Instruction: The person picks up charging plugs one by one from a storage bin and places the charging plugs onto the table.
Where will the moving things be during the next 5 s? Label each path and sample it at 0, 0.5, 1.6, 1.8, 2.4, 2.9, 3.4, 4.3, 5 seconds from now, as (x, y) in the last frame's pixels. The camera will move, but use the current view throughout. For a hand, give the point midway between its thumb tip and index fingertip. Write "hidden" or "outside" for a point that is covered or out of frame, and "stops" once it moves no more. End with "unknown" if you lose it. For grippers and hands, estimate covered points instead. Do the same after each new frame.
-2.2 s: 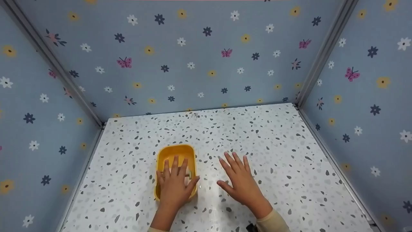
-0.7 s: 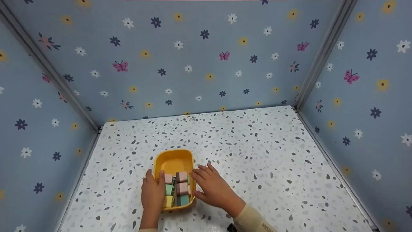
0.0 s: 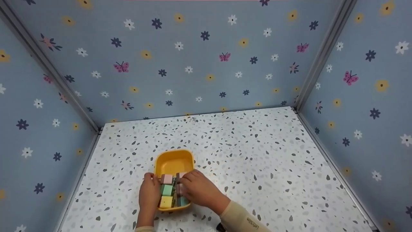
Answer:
pink charging plug: (180, 189) (179, 188) (179, 187) (179, 187) (179, 187) (181, 186) (185, 178) (199, 166) (203, 163)
right hand: (176, 181) (177, 183) (174, 184) (174, 184) (175, 184) (177, 180) (182, 173) (193, 161) (198, 159)

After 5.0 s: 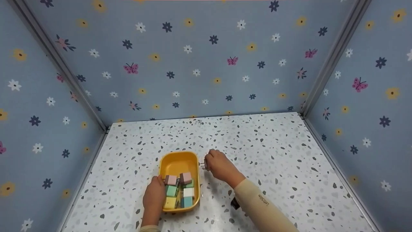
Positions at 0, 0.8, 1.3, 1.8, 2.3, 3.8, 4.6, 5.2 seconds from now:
right hand: (203, 161) (204, 159) (205, 162) (205, 159) (205, 159) (202, 156) (192, 159) (185, 164)

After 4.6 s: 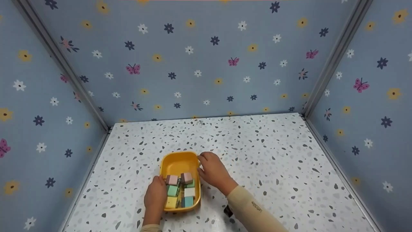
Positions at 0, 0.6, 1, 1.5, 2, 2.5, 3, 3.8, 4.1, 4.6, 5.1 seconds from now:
pink charging plug: (187, 177) (187, 177) (187, 177) (185, 178) (185, 178) (185, 178) (185, 178) (186, 176) (188, 173) (192, 168) (198, 166)
right hand: (193, 159) (186, 164) (182, 167) (180, 171) (180, 172) (179, 173) (179, 173) (180, 171) (182, 169) (187, 163) (192, 161)

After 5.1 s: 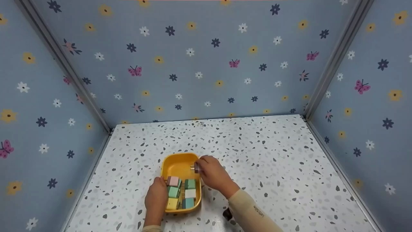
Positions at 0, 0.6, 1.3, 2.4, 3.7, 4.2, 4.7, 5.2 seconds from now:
pink charging plug: (198, 168) (205, 168) (210, 171) (212, 176) stops
right hand: (193, 162) (200, 161) (204, 164) (205, 168) (207, 164) (207, 164) (207, 167) (206, 167)

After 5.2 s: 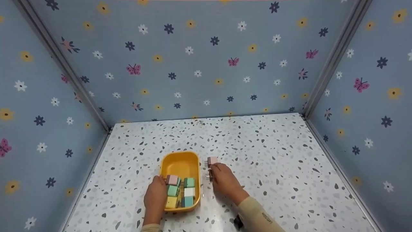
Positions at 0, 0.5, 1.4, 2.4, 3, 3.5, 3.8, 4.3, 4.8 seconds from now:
right hand: (205, 166) (203, 167) (197, 171) (183, 188) (182, 193) stops

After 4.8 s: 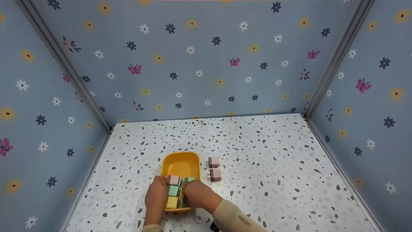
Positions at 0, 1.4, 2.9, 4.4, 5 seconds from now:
teal charging plug: (186, 202) (185, 203) (190, 197) (203, 186) (211, 185)
right hand: (184, 196) (183, 197) (187, 194) (200, 184) (206, 183)

